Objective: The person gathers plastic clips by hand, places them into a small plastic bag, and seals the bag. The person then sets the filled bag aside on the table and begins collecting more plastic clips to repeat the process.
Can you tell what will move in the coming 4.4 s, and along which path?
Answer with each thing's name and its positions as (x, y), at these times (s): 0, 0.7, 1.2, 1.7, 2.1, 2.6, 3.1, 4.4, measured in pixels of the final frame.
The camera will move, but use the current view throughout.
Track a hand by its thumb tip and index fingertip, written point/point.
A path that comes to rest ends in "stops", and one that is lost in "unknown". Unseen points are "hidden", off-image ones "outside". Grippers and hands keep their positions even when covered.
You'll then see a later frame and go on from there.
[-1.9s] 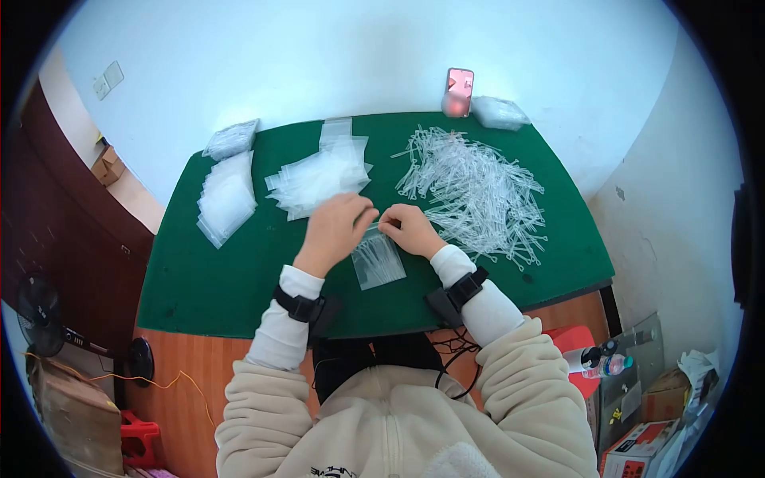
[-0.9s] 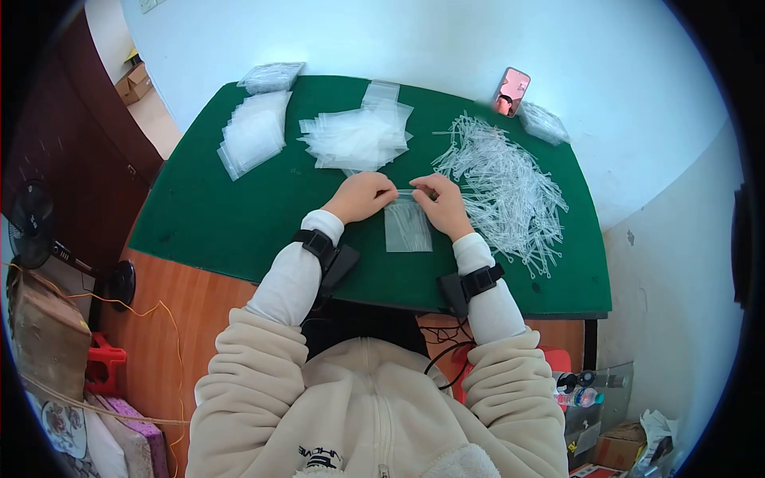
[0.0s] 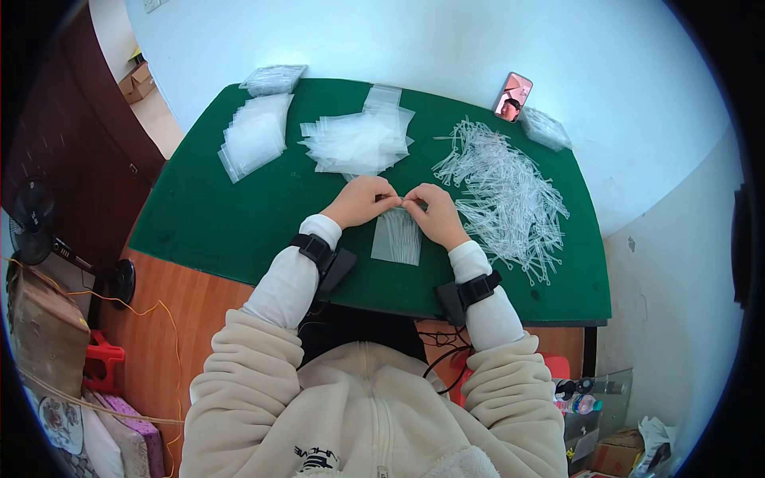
small clear zip bag filled with plastic clips: (397, 234) (395, 238) (408, 196) (419, 199) (428, 198) (373, 165) (245, 157) (259, 163)
left hand: (397, 202)/(391, 201) (398, 207)/(393, 206) (386, 175)/(386, 181) (394, 189)/(396, 191) (400, 193)/(415, 181) (348, 167)/(349, 164) (249, 156)/(229, 149) (352, 270)/(351, 233)
right hand: (409, 203)/(412, 202) (411, 202)/(416, 203) (430, 182)/(429, 195) (452, 172)/(447, 188) (451, 174)/(446, 191) (436, 180)/(438, 182) (429, 181)/(431, 182) unknown

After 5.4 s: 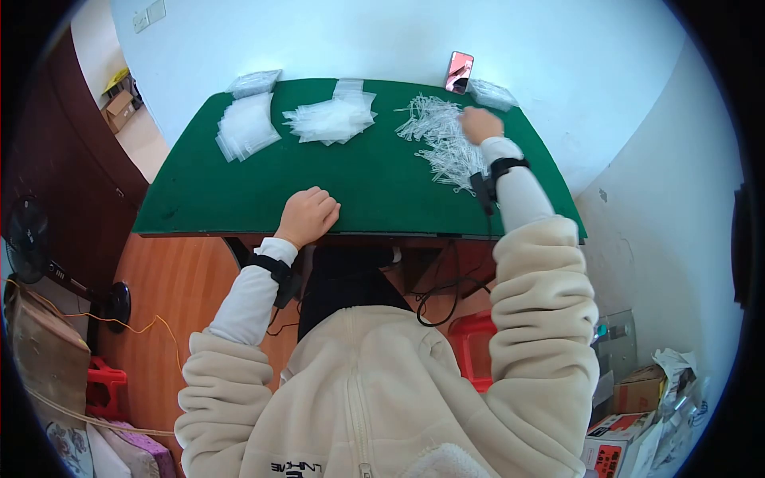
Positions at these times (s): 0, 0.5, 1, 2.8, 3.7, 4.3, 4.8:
small bunch of clear plastic clips: hidden hidden hidden hidden hidden (371, 143) (342, 128)
right hand: (460, 119)/(467, 121) (479, 135)/(493, 136) (447, 134)/(454, 138) (426, 133)/(420, 126) (392, 136)/(391, 135) (375, 157)/(376, 155) (409, 153)/(412, 152)

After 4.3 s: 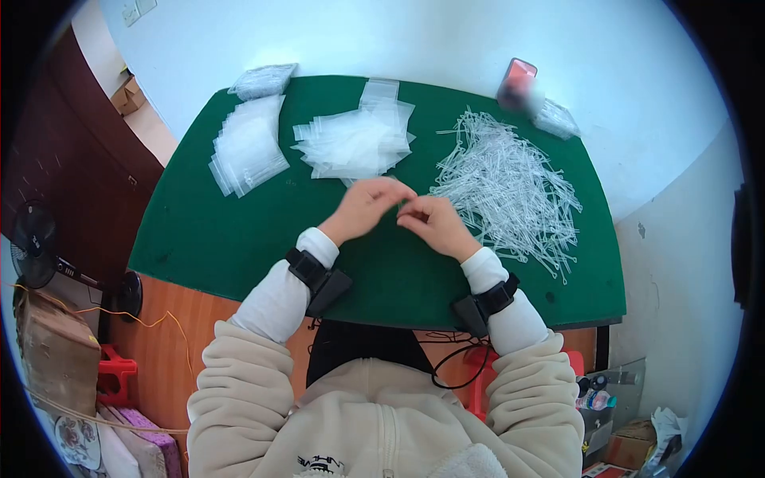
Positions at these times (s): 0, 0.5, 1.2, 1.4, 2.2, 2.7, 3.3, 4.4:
small bunch of clear plastic clips: (403, 202) (364, 174) (383, 193) (390, 201) (400, 215) (400, 214) (371, 184) (395, 201)
left hand: (399, 191)/(407, 186) (365, 165)/(379, 171) (390, 185)/(404, 190) (396, 191)/(411, 197) (408, 208)/(421, 219) (404, 205)/(416, 213) (377, 178)/(391, 182) (399, 196)/(411, 207)
right hand: (405, 221)/(407, 216) (450, 209)/(455, 207) (431, 197)/(427, 193) (425, 195)/(418, 187) (419, 199)/(416, 193) (421, 198)/(418, 192) (425, 204)/(425, 202) (419, 198)/(417, 187)

